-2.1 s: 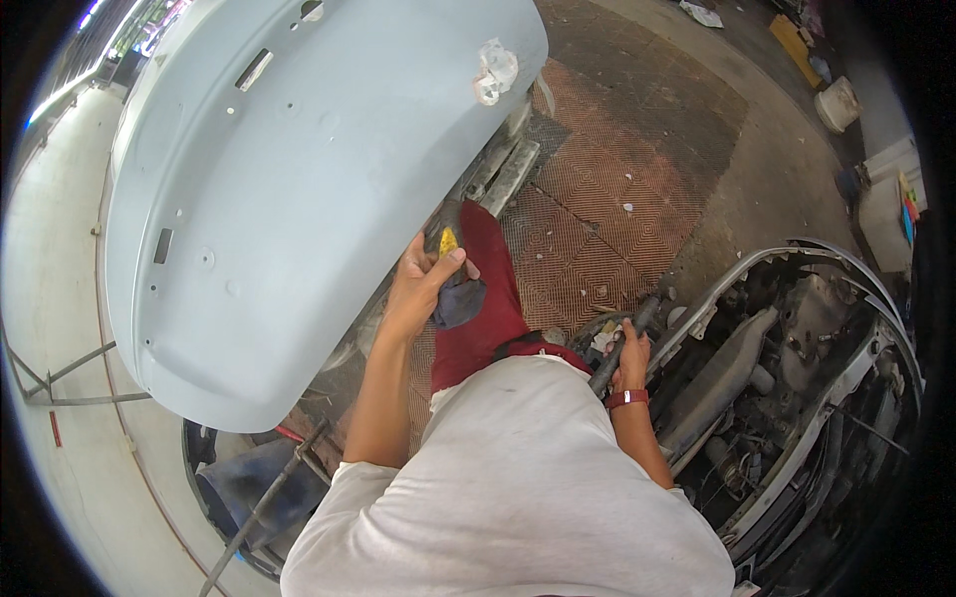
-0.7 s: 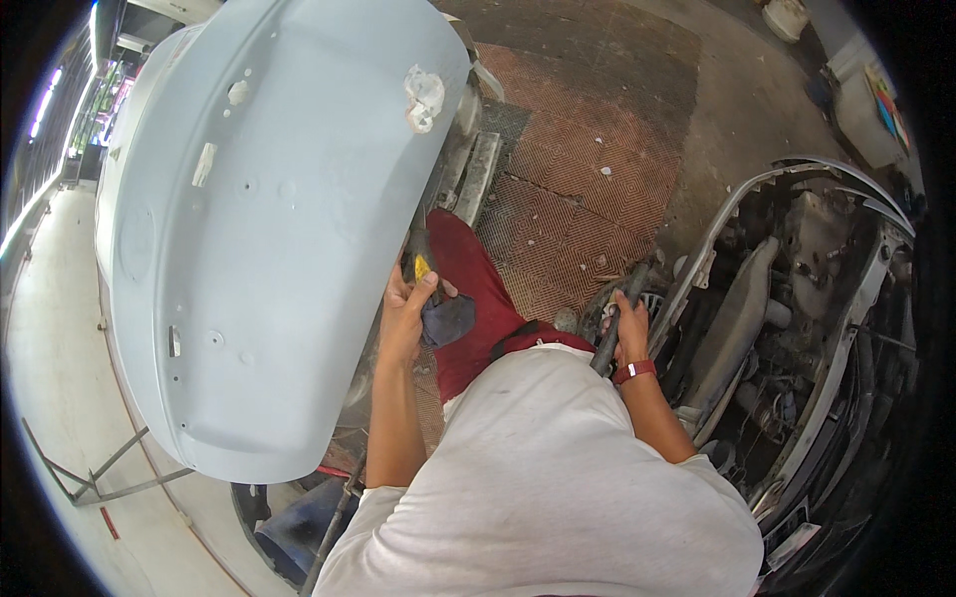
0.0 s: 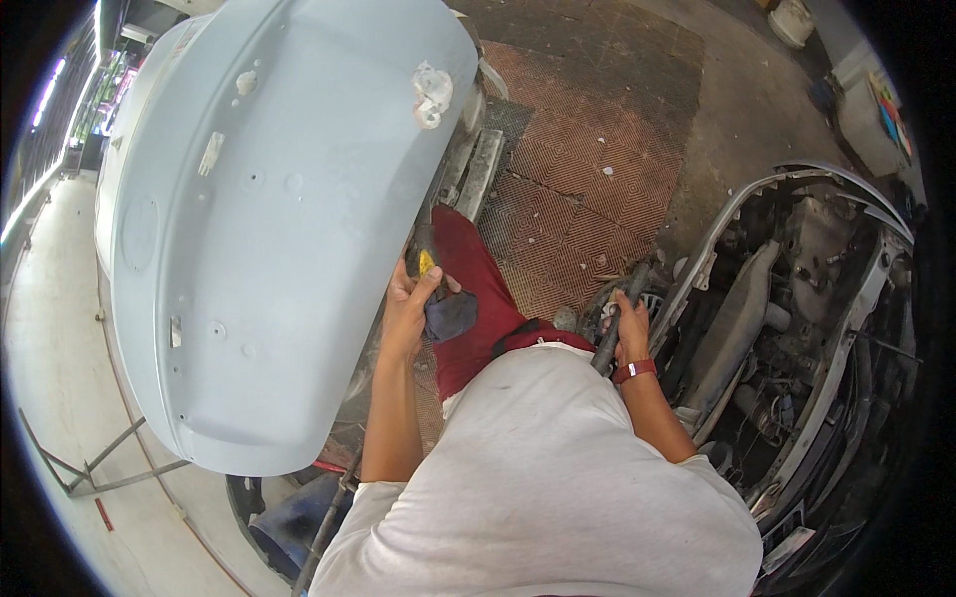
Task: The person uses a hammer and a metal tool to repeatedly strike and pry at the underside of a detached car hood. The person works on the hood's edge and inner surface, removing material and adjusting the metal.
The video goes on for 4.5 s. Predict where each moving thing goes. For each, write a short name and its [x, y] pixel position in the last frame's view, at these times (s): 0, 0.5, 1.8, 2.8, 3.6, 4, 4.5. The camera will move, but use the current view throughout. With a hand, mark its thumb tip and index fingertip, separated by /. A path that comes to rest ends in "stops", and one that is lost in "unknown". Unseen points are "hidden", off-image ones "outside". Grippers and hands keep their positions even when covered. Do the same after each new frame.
hammer with dark handle: [621, 313] [623, 314] [634, 279] [826, 437] [613, 294] [606, 278] [609, 273]
yellow-handled metal scraper with dark cloth: [442, 298] [443, 299] [466, 300] [513, 290] [582, 314] [515, 306] [480, 292]
left hand: [444, 268]/[422, 236] [442, 266]/[421, 236] [439, 257]/[456, 264] [526, 271]/[522, 253] [588, 324]/[580, 270] [520, 285]/[521, 277] [477, 275]/[466, 261]
right hand: [619, 291]/[619, 298] [621, 292]/[620, 298] [625, 272]/[632, 275] [817, 430]/[830, 441] [592, 297]/[605, 288] [584, 283]/[592, 275] [587, 294]/[594, 293]

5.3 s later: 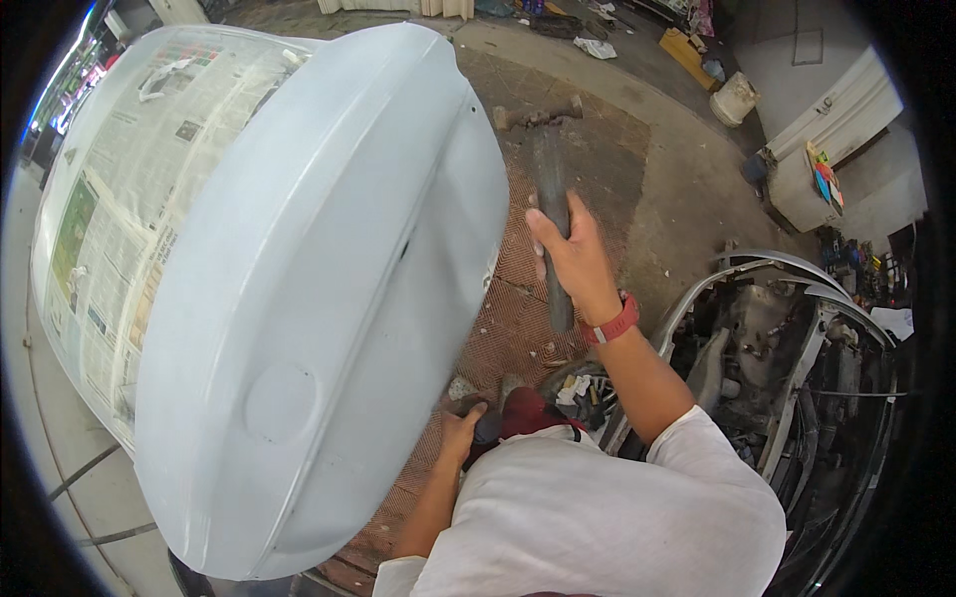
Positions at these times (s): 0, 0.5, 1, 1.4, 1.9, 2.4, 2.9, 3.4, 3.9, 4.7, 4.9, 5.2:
hammer with dark handle: [551, 187] [509, 121] [532, 94] [517, 101] [487, 151] [513, 114] [502, 127] [546, 152] [509, 141] [516, 138] [507, 132] [518, 132]
yellow-handled metal scraper with dark cloth: [478, 418] [479, 414] [472, 411] [472, 406] [474, 408] [474, 402] [478, 407] [475, 414] [477, 414] [476, 394] [481, 397] [477, 410]
left hand: [485, 406]/[464, 391] [474, 397]/[471, 387] [461, 397]/[440, 394] [458, 395]/[443, 390] [461, 396]/[442, 393] [460, 391]/[442, 390] [464, 395]/[442, 393] [464, 403]/[441, 401] [464, 403]/[440, 401] [468, 382]/[467, 375] [468, 391]/[469, 390] [466, 399]/[441, 399]
right hand: [531, 211]/[534, 210] [509, 155]/[522, 143] [524, 122]/[529, 109] [519, 128]/[522, 115] [503, 175]/[504, 153] [517, 149]/[518, 134] [518, 151]/[519, 138] [540, 176]/[539, 179] [522, 165]/[520, 156] [515, 149]/[517, 130] [515, 150]/[514, 128] [523, 160]/[523, 159]

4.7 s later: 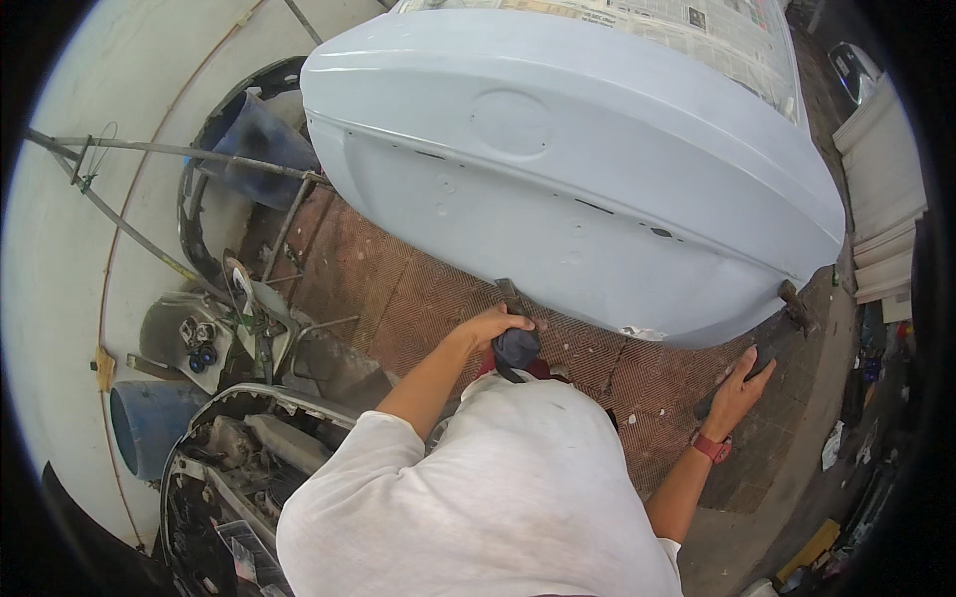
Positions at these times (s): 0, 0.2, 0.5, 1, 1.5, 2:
hammer with dark handle: [762, 352] [767, 341] [768, 351] [785, 387] [771, 358] [782, 401]
yellow-handled metal scraper with dark cloth: [515, 333] [511, 339] [498, 335] stops
left hand: [528, 324]/[534, 323] [518, 325]/[518, 328] [511, 323]/[508, 300] stops
right hand: [753, 351]/[768, 354] [753, 350]/[771, 348] [745, 358]/[744, 360] [764, 380]/[762, 374] [749, 360]/[754, 364] [763, 384]/[762, 376]

